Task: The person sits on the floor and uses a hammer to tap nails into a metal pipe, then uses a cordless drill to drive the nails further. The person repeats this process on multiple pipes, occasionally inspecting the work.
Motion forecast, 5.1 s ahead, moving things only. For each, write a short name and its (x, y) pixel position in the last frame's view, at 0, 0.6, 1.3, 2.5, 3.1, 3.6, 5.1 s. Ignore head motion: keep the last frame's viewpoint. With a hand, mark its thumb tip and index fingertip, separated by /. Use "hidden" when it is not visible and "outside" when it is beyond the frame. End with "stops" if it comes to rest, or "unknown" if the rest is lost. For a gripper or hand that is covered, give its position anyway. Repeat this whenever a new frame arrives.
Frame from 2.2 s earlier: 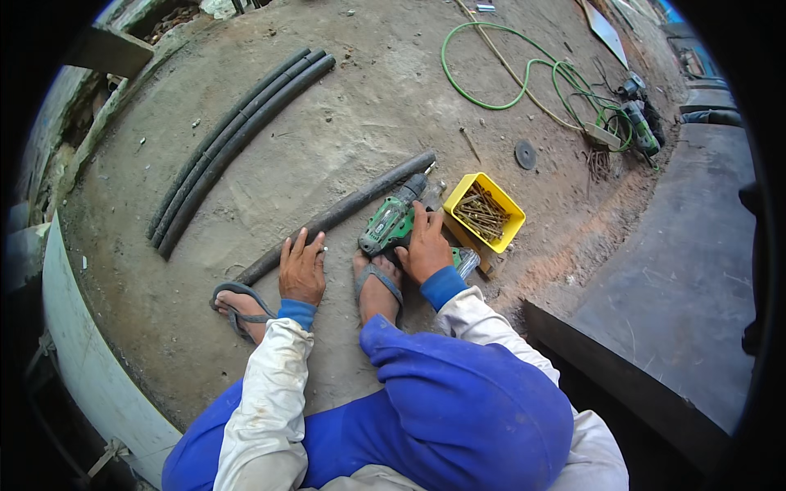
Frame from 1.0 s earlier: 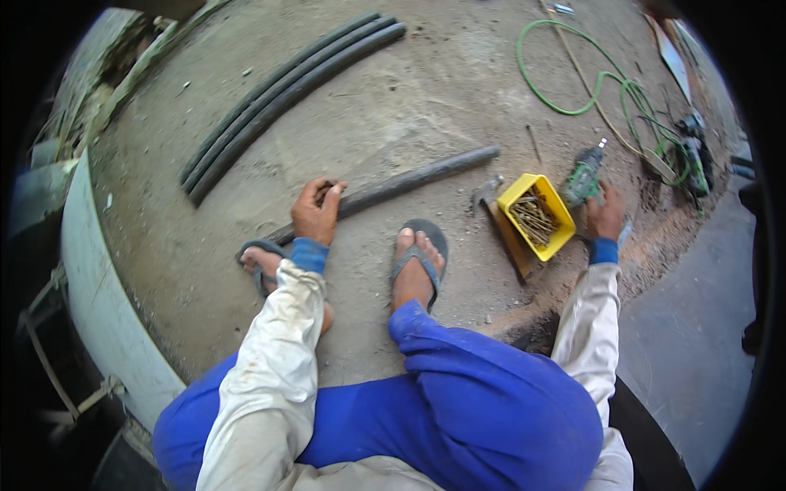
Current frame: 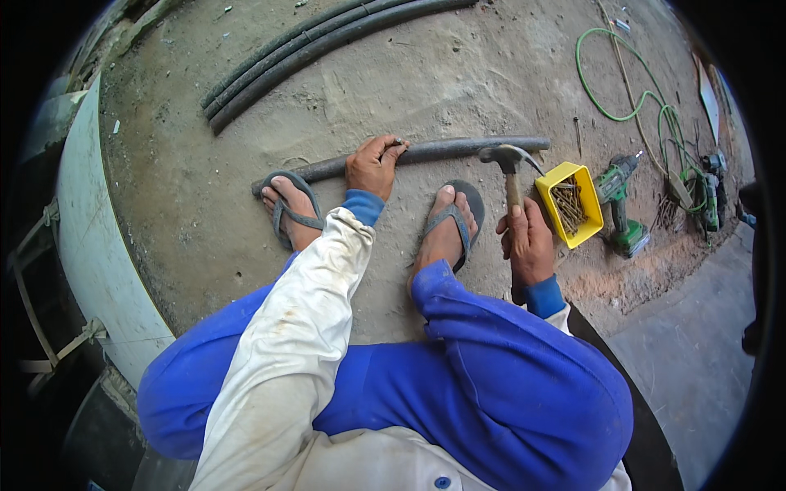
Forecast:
wooden-handled claw hammer: (513, 194) (447, 160) (437, 165) (434, 151) (439, 151) (469, 125) (517, 243)
short silver nail: (398, 142) (401, 144) (399, 150) hidden hidden (407, 144) (378, 137)
left hand: (401, 149)/(397, 140) (401, 147)/(397, 139) (404, 151)/(402, 145) (412, 148)/(407, 140) (409, 144)/(403, 144) (411, 145)/(406, 144) (384, 146)/(380, 139)
right hand: (515, 208)/(508, 203) (456, 186)/(461, 161) (447, 196)/(447, 159) (455, 186)/(441, 147) (456, 186)/(445, 143) (466, 174)/(477, 126) (607, 170)/(608, 168)

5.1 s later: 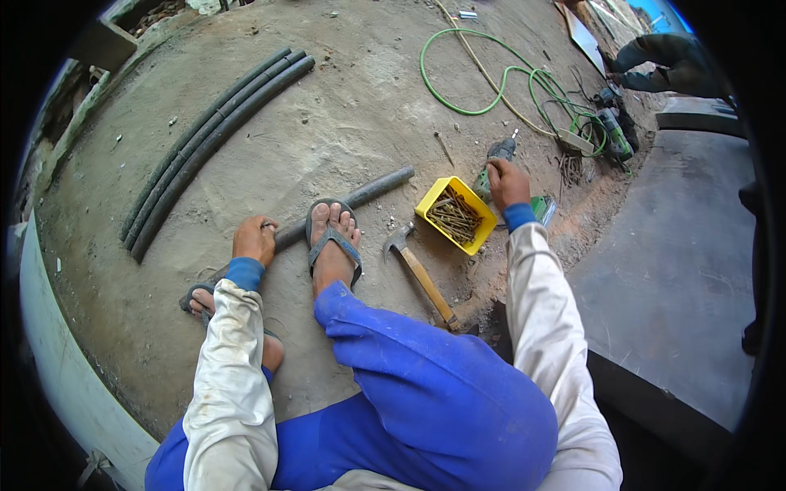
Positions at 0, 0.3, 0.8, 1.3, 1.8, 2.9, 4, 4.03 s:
green cordless drill: (496, 168) (496, 168) (492, 177) (538, 142) (407, 262) (390, 275) (379, 280) (379, 282)
dark gray pipe: (301, 228) (301, 228) (301, 228) (301, 228) (301, 228) (301, 228) (301, 248) (300, 250)
short silver nail: (268, 225) (257, 223) (235, 221) stops
long brass-colored screw: (445, 149) (435, 140) (325, 230) (291, 251) (289, 256) (285, 249) (243, 299) (244, 300)
left hand: (276, 230)/(272, 225) (247, 220)/(235, 207) (332, 243)/(345, 246) (314, 249)/(323, 244) (311, 236)/(319, 231) (317, 236)/(325, 228) (293, 263)/(287, 245) (292, 263)/(286, 246)
right hand: (486, 164)/(487, 162) (437, 144)/(443, 145) (497, 156)/(497, 134) (523, 153)/(536, 141) (411, 288)/(366, 236) (388, 289)/(351, 247) (386, 302)/(338, 257) (386, 302)/(338, 258)

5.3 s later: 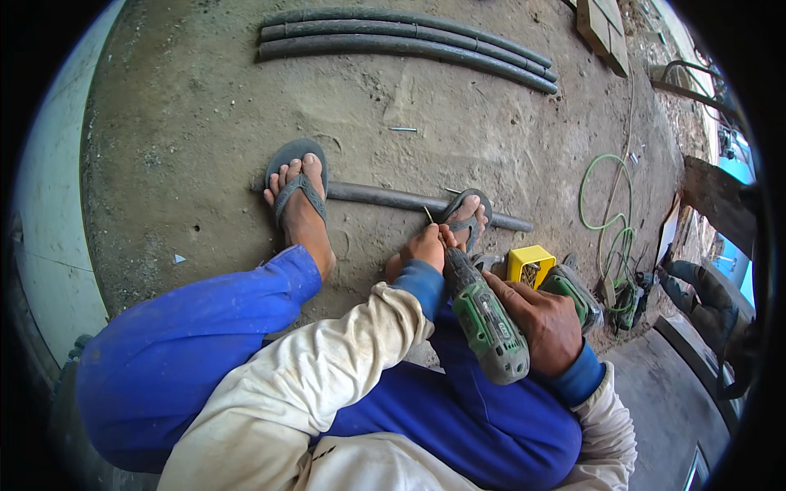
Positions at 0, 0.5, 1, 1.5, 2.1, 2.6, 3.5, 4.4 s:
green cordless drill: (486, 319) (488, 320) (483, 323) (483, 324) (489, 327) (489, 325) (496, 322) (565, 234)
long brass-colored screw: (430, 216) (430, 216) (430, 217) (432, 216) (430, 217) (432, 218) (433, 212) (616, 227)
left hand: (436, 222)/(445, 232) (439, 222)/(446, 234) (436, 223)/(444, 228) (438, 223)/(446, 229) (436, 226)/(449, 232) (438, 228)/(450, 236) (441, 218)/(454, 227) (615, 271)/(607, 267)
right hand: (500, 324)/(490, 270) (499, 325)/(491, 272) (493, 327)/(487, 272) (495, 329)/(487, 273) (500, 326)/(494, 275) (502, 326)/(494, 275) (504, 324)/(499, 273) (500, 263)/(507, 235)

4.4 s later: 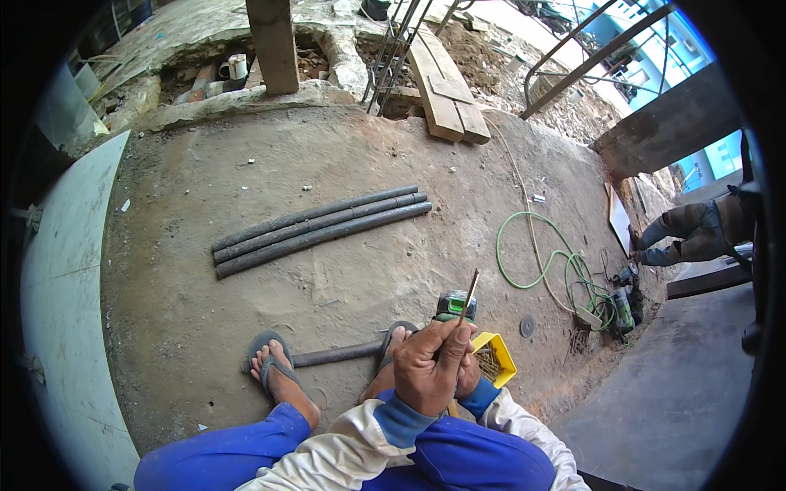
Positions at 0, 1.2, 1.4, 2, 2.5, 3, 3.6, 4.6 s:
green cordless drill: (452, 322) (393, 383) (400, 380) (422, 385) (430, 384) (431, 385) (418, 379) (443, 414)
long brass-colored screw: (469, 296) (369, 295) stops
long brass-colored screw: hidden hidden (491, 349) (521, 355) (491, 319) (484, 323) (463, 282) (384, 357)
left hand: (466, 330)/(470, 329) (408, 347)/(410, 336) (416, 352)/(414, 339) (443, 379)/(438, 355) (446, 392)/(446, 360) (447, 390)/(445, 362) (436, 372)/(429, 342) (385, 366)/(398, 361)
right hand: (433, 365)/(428, 344) (422, 387)/(422, 356) (486, 355)/(492, 350) (532, 349)/(533, 351) (507, 303)/(503, 299) (500, 303)/(496, 298) (463, 321)/(457, 306) (454, 415)/(438, 384)

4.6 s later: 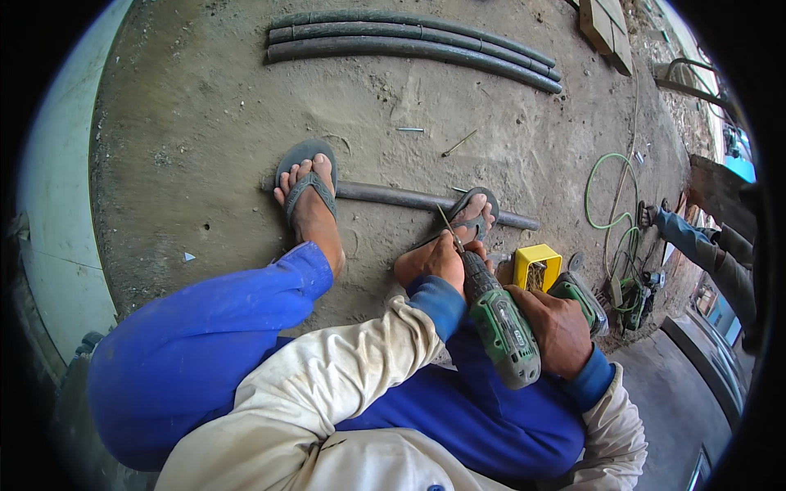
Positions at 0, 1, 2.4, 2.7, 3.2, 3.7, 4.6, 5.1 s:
left hand: (443, 232)/(458, 232) (462, 225)/(468, 237) (459, 227)/(471, 235) stops
right hand: (512, 333)/(511, 289) (498, 329)/(505, 296) (499, 327)/(511, 305) stops

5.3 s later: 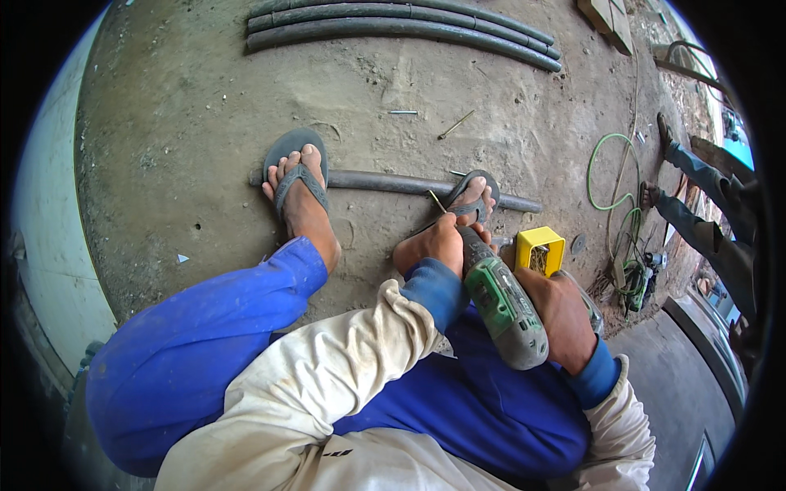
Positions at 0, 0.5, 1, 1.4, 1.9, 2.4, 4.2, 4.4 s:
green cordless drill: (505, 303) (500, 300) (501, 295) (500, 291) (495, 287) (483, 289) (507, 254) (486, 236)
dark gray pipe: (400, 183) (400, 183) (400, 183) (400, 183) (400, 183) (400, 183) (533, 153) (494, 115)
left hand: (454, 213)/(464, 218) (450, 213)/(461, 218) (445, 208)/(458, 212) (444, 206)/(457, 210) (442, 206)/(453, 209) (436, 209)/(449, 209) (488, 133)/(511, 119) (457, 117)/(467, 99)
right hand: (504, 317)/(517, 291) (502, 313)/(512, 285) (503, 309)/(514, 285) (499, 307)/(512, 281) (496, 302)/(510, 280) (499, 296)/(509, 275) (524, 247)/(530, 224) (506, 237)/(509, 210)

